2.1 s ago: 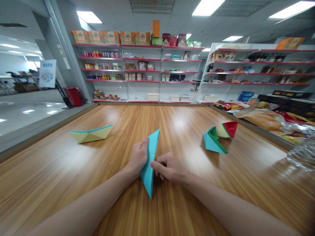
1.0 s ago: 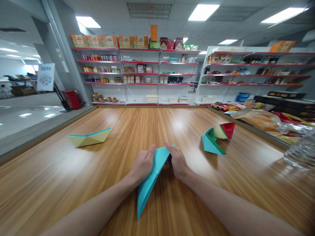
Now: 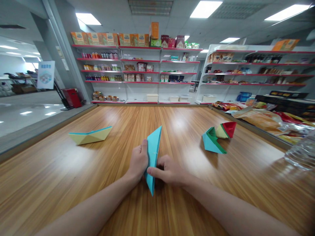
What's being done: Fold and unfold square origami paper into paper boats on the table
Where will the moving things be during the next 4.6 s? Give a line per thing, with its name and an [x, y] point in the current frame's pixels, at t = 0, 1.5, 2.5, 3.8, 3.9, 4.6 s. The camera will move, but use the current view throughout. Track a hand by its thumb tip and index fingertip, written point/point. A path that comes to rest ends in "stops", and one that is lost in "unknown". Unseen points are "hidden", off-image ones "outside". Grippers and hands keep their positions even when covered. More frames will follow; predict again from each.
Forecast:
light blue paper boat: [153, 157] [157, 153] [156, 151] [156, 157] [156, 157] [153, 149]
left hand: [150, 140]/[146, 155] [157, 145]/[161, 143] [154, 143]/[156, 150] [158, 152]/[155, 156] [158, 152]/[156, 156] [156, 151]/[155, 151]
right hand: [149, 168]/[159, 178] [158, 147]/[163, 158] [164, 144]/[165, 154] [155, 151]/[158, 153] [154, 153]/[158, 153] [163, 145]/[164, 156]

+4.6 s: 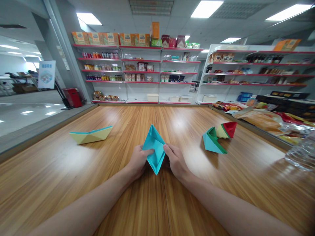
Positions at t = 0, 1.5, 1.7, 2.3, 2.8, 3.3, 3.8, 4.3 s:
light blue paper boat: [154, 149] [152, 153] [152, 156] [150, 153] [152, 155] [151, 157] [152, 162] [154, 163]
nested blue and green paper boats: [214, 142] [178, 142] [170, 150] [170, 149] [172, 154] [169, 159] [171, 166] [170, 167]
left hand: [157, 150]/[156, 151] [146, 139]/[156, 142] [146, 137]/[157, 140] [144, 135]/[151, 145] [144, 138]/[152, 147] [144, 139]/[151, 150] [149, 140]/[154, 154] [150, 143]/[157, 151]
right hand: [164, 144]/[165, 155] [179, 140]/[178, 140] [171, 148]/[170, 148] [171, 147]/[171, 148] [172, 151]/[173, 152] [169, 156]/[169, 154] [169, 161]/[169, 158] [174, 161]/[169, 163]

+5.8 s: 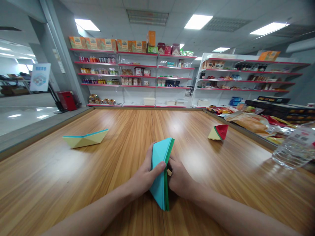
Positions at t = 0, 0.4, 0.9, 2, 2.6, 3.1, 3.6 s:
light blue paper boat: [158, 176] [154, 171] [155, 178] [157, 187] [156, 167] [165, 163] [190, 151]
nested blue and green paper boats: [166, 173] [161, 171] [163, 178] [166, 187] [162, 163] [171, 160] [194, 148]
left hand: [163, 161]/[155, 142] [163, 159]/[164, 156] [167, 172]/[170, 170] [170, 177]/[171, 184] [151, 148]/[165, 157] [160, 157]/[165, 160] [160, 164]/[164, 160]
right hand: [162, 173]/[156, 167] [166, 153]/[164, 146] [162, 157]/[163, 166] [165, 154]/[165, 165] [166, 152]/[162, 152] [164, 152]/[166, 161] [190, 145]/[193, 150]

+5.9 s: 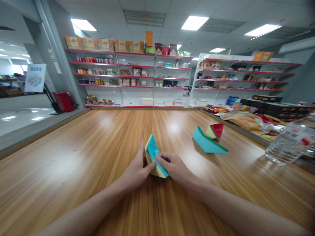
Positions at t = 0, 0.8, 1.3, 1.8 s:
nested yellow and blue paper boats: [154, 161] [150, 171] [148, 177] [148, 174]
light blue paper boat: [155, 153] [157, 169] [157, 175] [156, 172]
right hand: [156, 158]/[154, 164] [154, 161]/[158, 173] [153, 164]/[159, 180] [155, 160]/[160, 175]

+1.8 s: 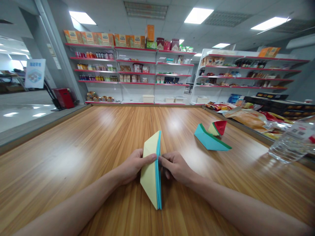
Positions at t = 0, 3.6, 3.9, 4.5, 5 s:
nested yellow and blue paper boats: [151, 170] [91, 142] stops
light blue paper boat: [159, 168] [150, 158] [149, 159] [156, 173] [152, 167]
left hand: [157, 156]/[159, 163] [142, 165]/[147, 163] [139, 160]/[147, 154] [161, 162]/[163, 147] [155, 161]/[160, 147]

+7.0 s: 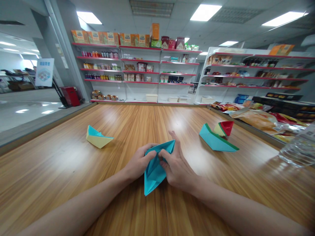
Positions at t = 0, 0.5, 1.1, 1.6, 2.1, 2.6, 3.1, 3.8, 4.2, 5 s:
light blue paper boat: [157, 166] [157, 166] [156, 165] [157, 164] [159, 162] [161, 164] [159, 168] [157, 157] stops
left hand: [157, 151]/[163, 146] [157, 151]/[161, 147] [157, 149]/[159, 145] [157, 150]/[163, 143] [161, 152]/[163, 143] [162, 153]/[163, 143] [165, 161]/[165, 145] [164, 158]/[161, 154] [158, 145]/[162, 156] [161, 147]/[166, 159]
right hand: [164, 161]/[160, 159] [162, 164]/[159, 158] [164, 162]/[158, 160] [164, 161]/[160, 161] [161, 157]/[160, 155] [163, 153]/[165, 147] [169, 146]/[166, 151] [179, 147]/[179, 151] [177, 146]/[177, 152] [165, 149]/[164, 153]

